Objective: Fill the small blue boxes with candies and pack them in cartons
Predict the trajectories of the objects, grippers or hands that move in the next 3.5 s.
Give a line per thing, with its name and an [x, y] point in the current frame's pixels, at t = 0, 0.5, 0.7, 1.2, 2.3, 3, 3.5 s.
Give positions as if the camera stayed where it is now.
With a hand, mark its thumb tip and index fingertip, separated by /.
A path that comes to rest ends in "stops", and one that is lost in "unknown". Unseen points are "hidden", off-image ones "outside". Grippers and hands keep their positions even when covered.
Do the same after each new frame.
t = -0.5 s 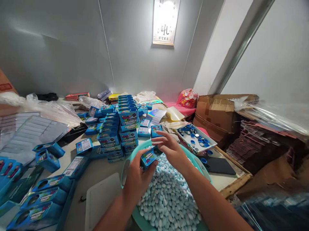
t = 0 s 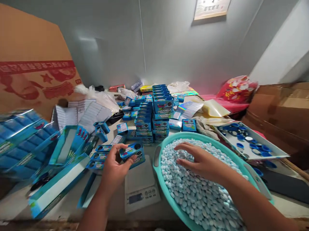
small blue candy box: [133, 155] [134, 163] stops
small blue candy box: [101, 134] [101, 134] [101, 134] [97, 133] [115, 181] stops
small blue candy box: [102, 126] [102, 126] [102, 126] [102, 126] [102, 126] [111, 120] [140, 143]
left hand: [135, 154]/[127, 149] [109, 149]/[107, 145] [98, 130]/[91, 129] [97, 132]/[93, 128] [84, 146]/[83, 143] [113, 122]/[111, 115] [141, 146]/[144, 138]
right hand: [178, 159]/[174, 151] [182, 171]/[174, 170] [184, 171]/[177, 172] [182, 171]/[177, 169] [176, 168]/[176, 167] [182, 184]/[174, 167] [187, 174]/[183, 175]

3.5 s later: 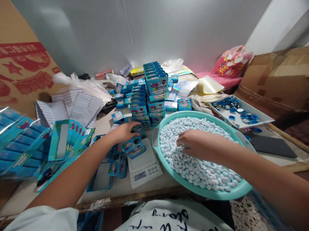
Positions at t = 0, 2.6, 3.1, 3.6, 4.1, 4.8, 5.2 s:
small blue candy box: [134, 147] [134, 147] [135, 145] [149, 133] [151, 133] [134, 145] [136, 146]
left hand: [138, 130]/[140, 123] [56, 200]/[62, 192] [137, 150]/[132, 138] [144, 138]/[152, 128] [145, 138]/[151, 125] [138, 148]/[131, 137] [110, 142]/[112, 140]
right hand: [185, 149]/[181, 150] [177, 145]/[177, 149] [148, 133]/[146, 133] [158, 127]/[156, 129] [157, 132]/[157, 128] [161, 137]/[160, 138] [165, 146]/[165, 147]

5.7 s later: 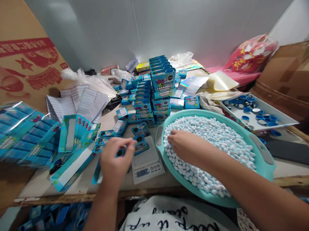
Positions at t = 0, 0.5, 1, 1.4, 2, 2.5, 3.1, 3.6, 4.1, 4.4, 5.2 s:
small blue candy box: [139, 144] [139, 144] [139, 144] [139, 144] [139, 144] [139, 144] [139, 144] [139, 144] [139, 144] [138, 144] [166, 127]
left hand: [136, 143]/[136, 142] [188, 165]/[192, 161] [159, 142]/[163, 139] [140, 138]/[140, 137] [126, 137]/[126, 136] [133, 138]/[135, 137] [125, 134]/[129, 132] [122, 135]/[125, 133] [128, 136]/[129, 132] [139, 140]/[134, 133] [161, 130]/[168, 118]
right hand: [176, 144]/[172, 148] [184, 138]/[178, 137] [183, 136]/[175, 135] [184, 138]/[171, 134] [188, 139]/[172, 135] [189, 140]/[174, 138] [189, 141]/[173, 138] [189, 141]/[173, 138] [188, 142]/[173, 139] [188, 142]/[173, 139] [173, 128]/[169, 132]

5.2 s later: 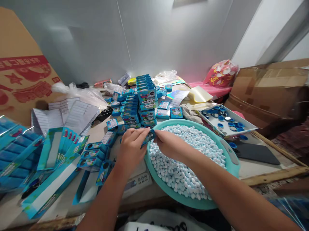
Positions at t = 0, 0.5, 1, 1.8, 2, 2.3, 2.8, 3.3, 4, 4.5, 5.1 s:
small blue candy box: [148, 137] [126, 152] [128, 158] [126, 157] [119, 159] [66, 172] [72, 182] [85, 175] [88, 174] [90, 170] [90, 170]
left hand: [145, 140]/[151, 129] [131, 154]/[127, 143] [125, 151]/[120, 141] [130, 159]/[127, 146] [118, 159]/[119, 149] [65, 163]/[54, 155] [68, 173]/[61, 188] [86, 170]/[78, 165] [97, 171]/[82, 176] [103, 179]/[101, 184] [141, 191]/[142, 180]
right hand: [157, 138]/[154, 142] [162, 151]/[159, 151] [161, 152]/[157, 151] [162, 152]/[157, 152] [161, 152]/[157, 152] [162, 153]/[158, 153] [161, 152]/[157, 151] stops

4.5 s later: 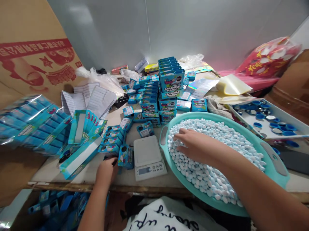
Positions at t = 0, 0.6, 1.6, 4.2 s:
left hand: [119, 159]/[118, 163] [154, 176]/[155, 167] [151, 178]/[150, 170] [137, 129]/[146, 125]

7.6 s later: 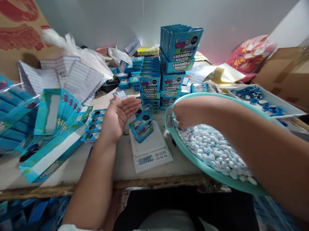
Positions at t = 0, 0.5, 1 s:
right hand: [186, 124]/[186, 125] [187, 128]/[189, 125] [179, 111]/[174, 115]

